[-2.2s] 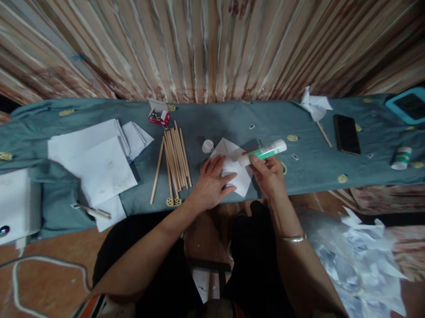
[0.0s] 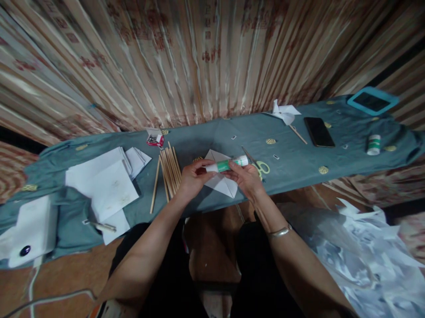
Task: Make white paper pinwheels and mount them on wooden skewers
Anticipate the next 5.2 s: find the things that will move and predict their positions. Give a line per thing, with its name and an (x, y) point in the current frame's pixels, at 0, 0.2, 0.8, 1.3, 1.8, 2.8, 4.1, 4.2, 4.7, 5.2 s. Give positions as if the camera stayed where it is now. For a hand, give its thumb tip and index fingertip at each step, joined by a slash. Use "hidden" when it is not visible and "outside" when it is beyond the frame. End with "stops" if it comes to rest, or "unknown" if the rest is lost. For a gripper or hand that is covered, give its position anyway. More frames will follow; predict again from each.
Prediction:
white and green glue stick: (227, 164) (220, 168) (148, 169) (147, 172) (145, 176) stops
white glue stick cap: (210, 168) (205, 172) hidden hidden (138, 189) stops
left hand: (218, 173)/(216, 164) (219, 175)/(217, 168) (145, 175)/(140, 172) (146, 179)/(140, 177) (219, 193)/(222, 187) (221, 195)/(226, 191) (222, 193)/(228, 191) stops
right hand: (229, 162)/(229, 164) (220, 166)/(222, 167) (231, 166)/(230, 165) (239, 170)/(238, 168) (235, 183)/(227, 178) (229, 188)/(228, 189) (231, 187)/(224, 184) (232, 188)/(221, 184) stops

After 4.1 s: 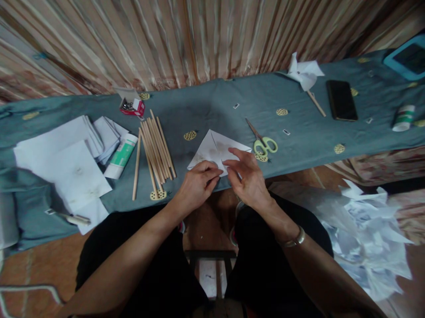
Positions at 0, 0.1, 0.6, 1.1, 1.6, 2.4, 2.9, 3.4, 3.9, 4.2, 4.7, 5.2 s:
left hand: (219, 177)/(225, 174) (219, 177)/(225, 175) (219, 177)/(226, 175) (218, 179)/(224, 177) (210, 173)/(215, 172) (221, 182)/(221, 180) (218, 185)/(221, 183) (218, 184)/(226, 171) (218, 183)/(223, 178) stops
right hand: (230, 169)/(221, 166) (230, 171)/(218, 165) (229, 171)/(216, 166) (227, 169)/(215, 166) (244, 161)/(234, 148) (244, 182)/(231, 169) (233, 178)/(230, 171) (228, 171)/(227, 173) (225, 170)/(226, 171) (225, 170)/(226, 171) (224, 170)/(226, 171) (224, 171)/(217, 167)

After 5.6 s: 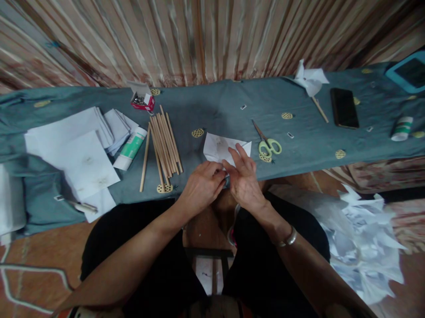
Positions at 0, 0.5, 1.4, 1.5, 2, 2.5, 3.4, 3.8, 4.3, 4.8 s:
white paper square for a pinwheel: (224, 154) (226, 156) (224, 153) (226, 154) (231, 160) (232, 161) (230, 157) stops
left hand: (223, 180)/(224, 177) (211, 168)/(214, 167) (225, 175)/(224, 173) (222, 176)/(223, 174) (222, 182)/(224, 181) (222, 183)/(226, 179) (227, 182)/(234, 176) stops
right hand: (229, 171)/(218, 164) (247, 167)/(234, 152) (244, 172)/(235, 160) (245, 171)/(240, 163) (243, 174)/(240, 168) (241, 172)/(239, 173) (237, 165)/(236, 168) (234, 165)/(234, 162) (233, 167)/(230, 160) (235, 172)/(225, 163)

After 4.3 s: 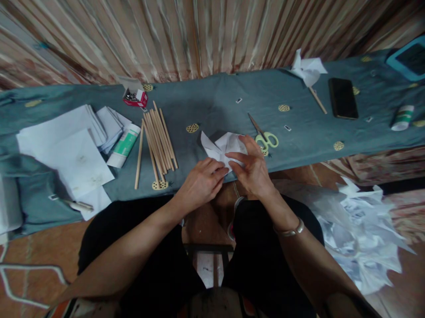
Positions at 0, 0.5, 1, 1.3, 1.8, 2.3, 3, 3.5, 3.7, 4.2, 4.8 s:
left hand: (223, 178)/(229, 171) (223, 179)/(227, 172) (223, 178)/(225, 174) (221, 174)/(224, 170) (214, 163)/(219, 154) (224, 171)/(223, 169) (222, 177)/(223, 177) (227, 182)/(236, 173) (228, 181)/(234, 172) (227, 179)/(235, 172) (226, 177)/(233, 169)
right hand: (229, 162)/(226, 155) (231, 167)/(220, 158) (229, 168)/(217, 158) (243, 165)/(230, 151) (246, 163)/(237, 147) (246, 167)/(237, 154) (243, 161)/(239, 162) (229, 157)/(226, 157) (227, 157)/(225, 156) (232, 163)/(229, 162) (233, 162)/(230, 161)

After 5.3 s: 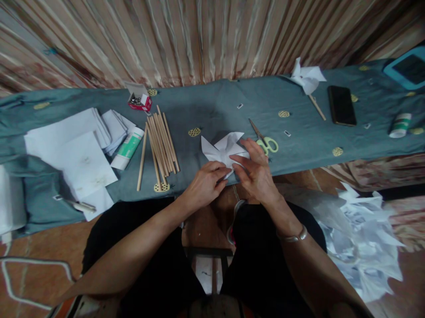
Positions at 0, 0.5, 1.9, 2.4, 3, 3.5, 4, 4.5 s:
left hand: (226, 180)/(233, 173) (225, 180)/(233, 173) (204, 128)/(208, 121) (204, 133)/(209, 128) (204, 137)/(209, 133) (197, 139)/(199, 130) (208, 161)/(213, 154) (197, 140)/(210, 152)
right hand: (235, 165)/(228, 160) (231, 167)/(220, 156) (230, 164)/(220, 160) (236, 162)/(225, 152) (233, 164)/(221, 156) (237, 170)/(229, 154) (233, 163)/(231, 164) (245, 158)/(245, 159)

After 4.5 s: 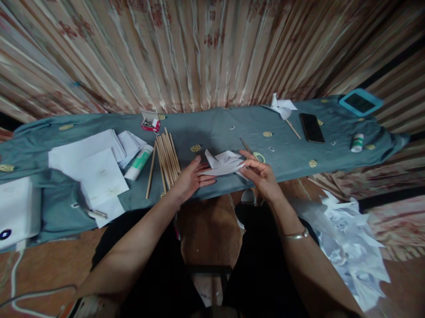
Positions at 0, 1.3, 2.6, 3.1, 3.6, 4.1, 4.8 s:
white paper square for a pinwheel: (223, 163) (224, 162) (219, 163) (219, 162) (204, 153) (152, 136) (73, 138)
left hand: (201, 154)/(210, 164) (224, 164)/(217, 154) (223, 165)/(217, 153) (221, 163)/(216, 153) (205, 153)/(199, 149) (152, 137)/(148, 137) (70, 139)/(69, 142)
right hand: (239, 169)/(239, 170) (232, 170)/(231, 171) (227, 168)/(227, 172) (226, 168)/(226, 172) (233, 160)/(232, 166) (209, 155)/(208, 155) (148, 126)/(150, 124)

